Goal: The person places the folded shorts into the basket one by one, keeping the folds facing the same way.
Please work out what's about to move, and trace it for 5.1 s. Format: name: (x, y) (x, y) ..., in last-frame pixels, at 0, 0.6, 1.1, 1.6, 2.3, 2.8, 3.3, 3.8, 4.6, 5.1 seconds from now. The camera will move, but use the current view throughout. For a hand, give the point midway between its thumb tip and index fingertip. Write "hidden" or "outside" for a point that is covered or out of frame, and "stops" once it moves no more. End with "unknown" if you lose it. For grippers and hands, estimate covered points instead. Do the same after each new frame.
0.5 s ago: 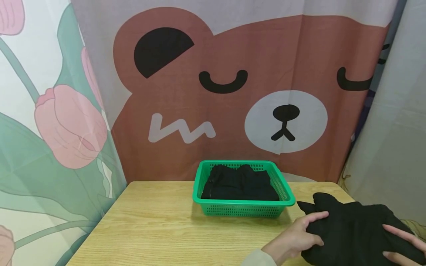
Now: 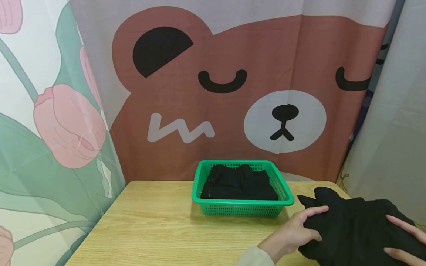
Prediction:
folded black shorts: (356, 231) (351, 225) (340, 219) (325, 212) (308, 202) (297, 196) (285, 191) (269, 185) (256, 175) (250, 172)
left hand: (329, 227) (319, 215) (307, 207) (294, 199) (279, 190) (267, 185) (256, 183) (242, 179) (231, 169) (227, 164)

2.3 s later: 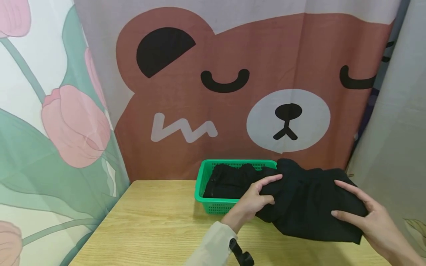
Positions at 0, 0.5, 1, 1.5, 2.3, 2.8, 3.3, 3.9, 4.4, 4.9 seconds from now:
folded black shorts: (311, 202) (300, 195) (288, 190) (271, 184) (258, 174) (253, 171) (250, 169) (247, 172) (245, 175) (245, 177)
left hand: (282, 189) (270, 184) (258, 182) (245, 178) (233, 168) (230, 163) (227, 161) (226, 164) (224, 167) (224, 170)
right hand: (336, 195) (324, 190) (310, 184) (294, 178) (282, 167) (277, 165) (274, 163) (270, 167) (268, 170) (268, 173)

